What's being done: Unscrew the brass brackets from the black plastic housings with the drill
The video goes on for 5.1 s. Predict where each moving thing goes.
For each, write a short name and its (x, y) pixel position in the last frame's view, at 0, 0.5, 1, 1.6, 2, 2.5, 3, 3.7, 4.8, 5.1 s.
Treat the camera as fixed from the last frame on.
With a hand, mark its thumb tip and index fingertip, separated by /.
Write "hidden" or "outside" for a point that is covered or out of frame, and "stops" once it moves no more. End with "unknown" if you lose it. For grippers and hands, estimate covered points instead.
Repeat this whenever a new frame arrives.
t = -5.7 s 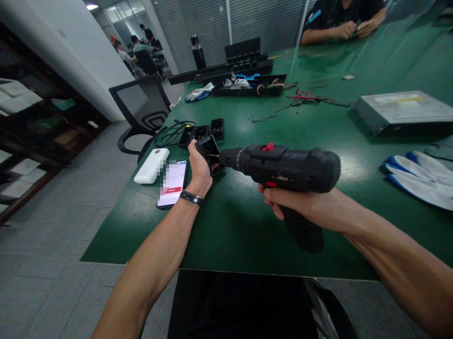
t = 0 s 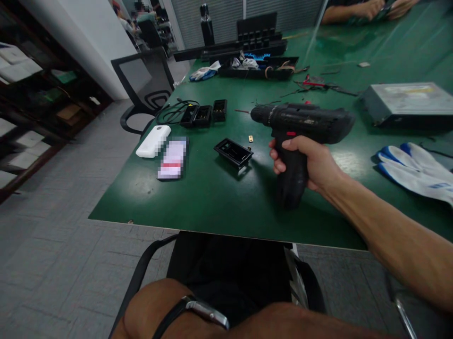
black cordless drill: (297, 130) (296, 131) (294, 132) (291, 135) (289, 137) (285, 138) (296, 133) (288, 152) (287, 157) (288, 156)
black plastic housing: (234, 153) (234, 153) (234, 153) (231, 154) (237, 155) (236, 152) (214, 136) (210, 137) stops
right hand: (278, 146)/(274, 146) (277, 147)/(271, 148) (276, 148)/(270, 149) (273, 147)/(265, 145) (272, 149)/(262, 145) (269, 152)/(260, 150) (277, 151)/(265, 150) (266, 172)/(255, 171) (260, 177)/(255, 177) (261, 178)/(253, 176)

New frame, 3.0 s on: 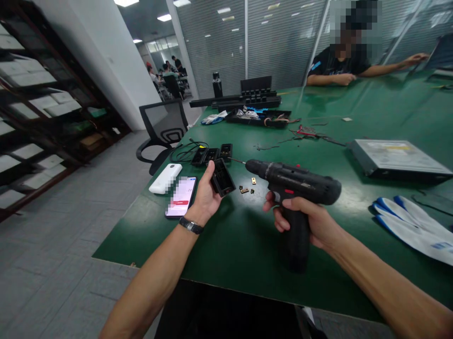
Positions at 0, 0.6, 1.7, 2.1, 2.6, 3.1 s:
black cordless drill: (294, 188) (290, 205) (289, 209) (289, 209) (288, 206) (284, 208)
right hand: (280, 203)/(268, 199) (270, 222)/(260, 219) (266, 227)/(260, 226) (266, 228)/(259, 225) (266, 224)/(259, 222) (266, 230)/(260, 225)

